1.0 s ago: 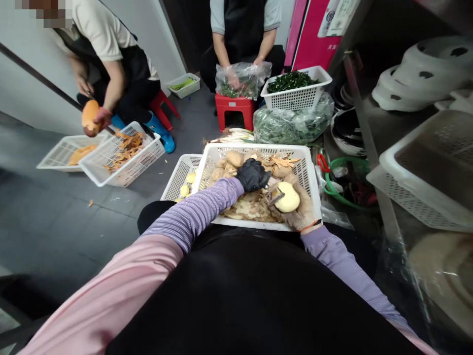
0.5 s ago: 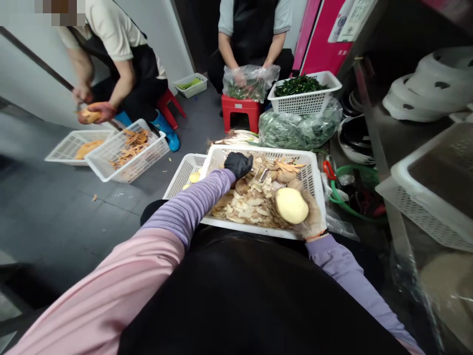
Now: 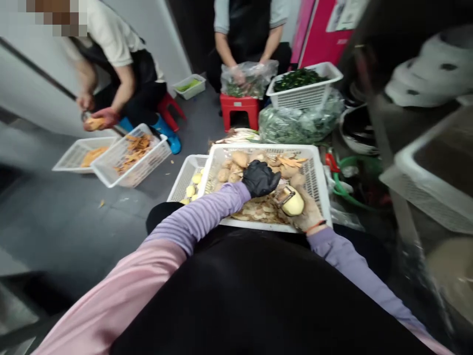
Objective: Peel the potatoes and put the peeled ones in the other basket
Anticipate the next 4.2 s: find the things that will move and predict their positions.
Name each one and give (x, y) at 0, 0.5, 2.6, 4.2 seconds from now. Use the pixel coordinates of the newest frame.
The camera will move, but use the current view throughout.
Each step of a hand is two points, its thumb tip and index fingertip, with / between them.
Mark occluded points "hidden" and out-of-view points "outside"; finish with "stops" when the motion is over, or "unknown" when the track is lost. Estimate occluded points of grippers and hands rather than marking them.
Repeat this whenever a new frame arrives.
metal vegetable peeler: (285, 195) (266, 177) (271, 187) (257, 175)
large round potato: (293, 201) (289, 200) hidden (290, 192)
left hand: (280, 176)/(270, 179) (271, 161)/(258, 164) (269, 170)/(258, 173) (255, 159)/(244, 170)

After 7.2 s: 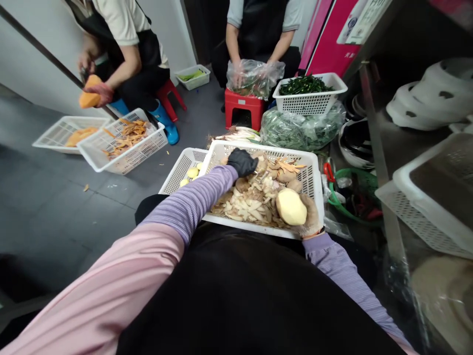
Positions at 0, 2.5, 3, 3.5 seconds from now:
metal vegetable peeler: (262, 168) hidden (244, 214) (261, 196)
right hand: (298, 191)/(291, 186) (283, 179)/(290, 181) unknown

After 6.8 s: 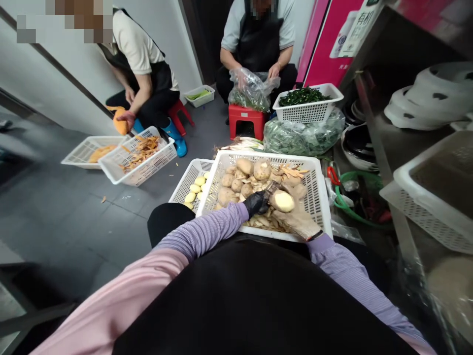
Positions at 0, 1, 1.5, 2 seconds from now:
right hand: (270, 211)/(275, 189) (284, 195)/(280, 197) (295, 190)/(283, 189) (286, 192)/(283, 194)

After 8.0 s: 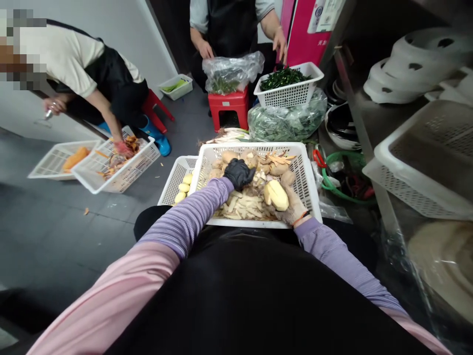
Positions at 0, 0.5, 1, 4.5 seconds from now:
metal vegetable peeler: (259, 180) (267, 184) (254, 171) (250, 176)
left hand: (253, 170)/(245, 175) (261, 168)/(249, 172) (252, 161)/(242, 164) (253, 161)/(244, 165)

